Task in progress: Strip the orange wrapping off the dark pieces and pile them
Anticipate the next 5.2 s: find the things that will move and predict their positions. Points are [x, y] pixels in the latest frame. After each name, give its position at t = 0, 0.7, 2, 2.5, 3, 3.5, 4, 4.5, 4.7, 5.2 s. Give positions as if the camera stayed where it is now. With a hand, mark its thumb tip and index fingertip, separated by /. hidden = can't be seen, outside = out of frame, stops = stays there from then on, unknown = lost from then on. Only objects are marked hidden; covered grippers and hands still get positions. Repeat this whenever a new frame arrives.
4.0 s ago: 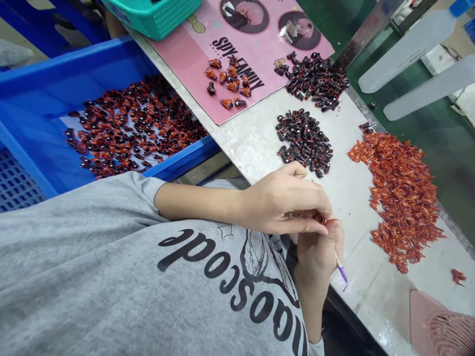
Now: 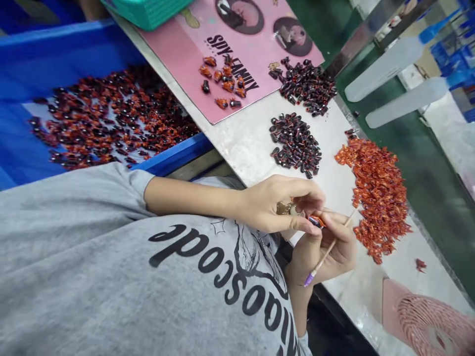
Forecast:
wooden stick with purple end: [332, 246] [338, 253] [349, 260] [343, 258] [341, 255] [340, 256] [318, 243] [320, 244] [324, 246] [316, 244]
dark piece with orange part: [315, 221] [317, 214] [253, 105] [255, 105] [258, 106] stops
dark glossy piece: hidden hidden hidden hidden hidden hidden hidden [284, 188] [286, 192] [293, 199]
left hand: [319, 237]/[315, 215] [315, 215]/[310, 192] [255, 108]/[255, 103] [276, 113]/[283, 106] [275, 101]/[286, 104] [261, 93]/[274, 92] [294, 177]/[289, 172] [295, 190]/[295, 184] [294, 198]/[298, 189] [297, 206]/[300, 193]
right hand: [310, 222]/[323, 217] [344, 240]/[339, 217] [356, 235]/[346, 225] [355, 243]/[345, 231] [344, 236]/[340, 230] [341, 232]/[339, 229] [313, 217]/[297, 220] [314, 217]/[300, 219] [322, 220]/[305, 220] [312, 217]/[299, 220]

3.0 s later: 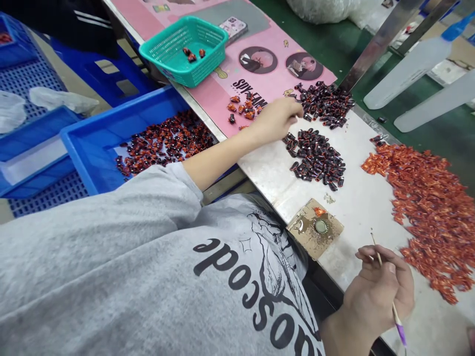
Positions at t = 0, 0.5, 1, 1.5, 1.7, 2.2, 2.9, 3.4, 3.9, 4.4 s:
wooden stick with purple end: [387, 285] [384, 285] [353, 268] [356, 268] [362, 271] [350, 269] [359, 274] [360, 279] [387, 273] [373, 275]
dark glossy piece: hidden hidden hidden [305, 203] [308, 207] [316, 215] [319, 217] [314, 223] [313, 233] [316, 234]
left hand: [290, 122]/[301, 123] [276, 118]/[288, 115] [315, 191]/[309, 187] [317, 204]/[317, 199] [317, 213]/[320, 203] [321, 222]/[324, 208] [325, 223]/[326, 213] [317, 233]/[323, 223] [315, 243]/[323, 231] [316, 244]/[325, 229]
right hand: [387, 260]/[380, 252] [381, 254]/[379, 250] [342, 235]/[324, 238] [344, 235]/[327, 238] [354, 238]/[333, 239] [342, 235]/[326, 239] [370, 253]/[340, 244] [351, 247]/[327, 249] [413, 259]/[353, 257] [402, 268]/[341, 252]

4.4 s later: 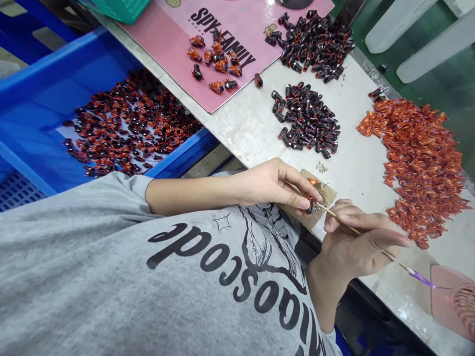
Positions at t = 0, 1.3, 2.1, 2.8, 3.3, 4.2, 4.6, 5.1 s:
wooden stick with purple end: [371, 242] hidden [362, 246] [363, 237] [367, 237] [374, 237] [366, 235] [355, 234]
dark glossy piece: [310, 206] [309, 197] [325, 207] [335, 193] [326, 208] [337, 211] [331, 220] [327, 210]
orange translucent piece: hidden hidden [334, 202] [340, 202] [330, 212] [334, 205] [328, 213] [325, 205]
left hand: [311, 216]/[320, 200] [313, 213]/[315, 197] [333, 212]/[335, 202] [338, 204]/[339, 188] [334, 207]/[323, 215] [334, 208]/[335, 193] [330, 211]/[330, 205] [352, 225]/[337, 214]

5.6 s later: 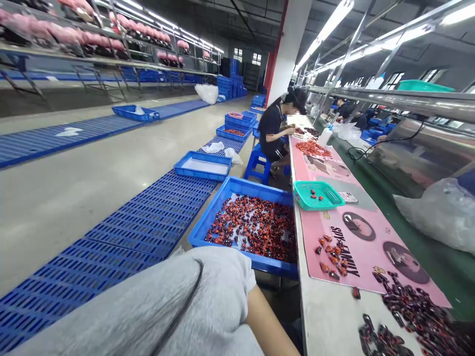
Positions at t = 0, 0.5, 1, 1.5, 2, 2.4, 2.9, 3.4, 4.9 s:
dark glossy piece: outside outside outside outside outside outside outside [344, 302] [320, 286]
orange translucent piece: outside outside outside outside outside outside outside [341, 304] [322, 294]

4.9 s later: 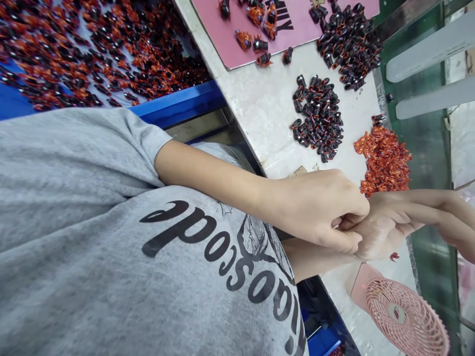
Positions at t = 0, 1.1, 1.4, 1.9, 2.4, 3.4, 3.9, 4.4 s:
left hand: [348, 236]/[336, 226] [394, 290]/[421, 259] [443, 316]/outside [425, 292]/[431, 304] [438, 294]/outside unknown
right hand: [436, 229]/[438, 194] [468, 233]/outside outside outside outside/[446, 264] [344, 307]/[346, 270] unknown

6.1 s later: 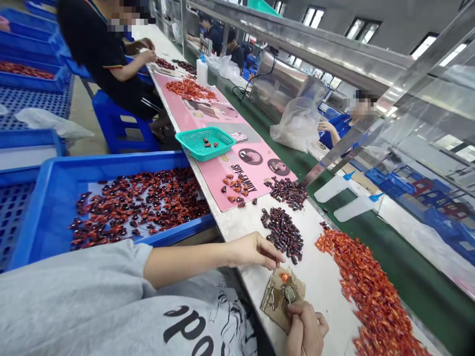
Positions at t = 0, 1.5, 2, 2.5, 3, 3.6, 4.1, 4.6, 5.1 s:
wooden stick with purple end: hidden [300, 347] outside [307, 337] [301, 330] [301, 332] outside [338, 288] [326, 268]
dark glossy piece: hidden [276, 291] [269, 303] [272, 303] [273, 303] [271, 300] [270, 294] [269, 290] [271, 281]
left hand: [279, 273]/[282, 263] [281, 296]/[281, 287] [267, 317]/[276, 304] [273, 312]/[281, 299] [275, 307]/[280, 299] [274, 308]/[280, 298] [277, 303]/[279, 290] [273, 302]/[274, 289] [274, 289]/[276, 282]
right hand: [296, 313]/[285, 314] [293, 326]/[288, 320] [291, 329]/[283, 340] [302, 310]/[304, 312] [313, 310]/[301, 305] [309, 310]/[298, 304] outside/[337, 346] [327, 268]/[326, 267] [323, 255]/[318, 251]

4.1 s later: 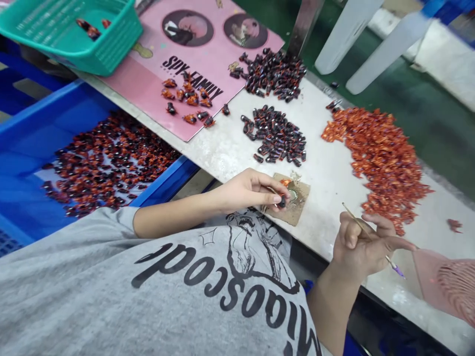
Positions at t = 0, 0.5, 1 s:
wooden stick with purple end: [373, 239] [360, 170] [347, 155]
dark glossy piece: [281, 202] [278, 200] [276, 193]
left hand: [289, 208]/[290, 196] [284, 209]/[284, 196] [280, 201]/[282, 191]
right hand: [428, 240]/[360, 220] [348, 155]/[347, 154] [343, 142]/[336, 141]

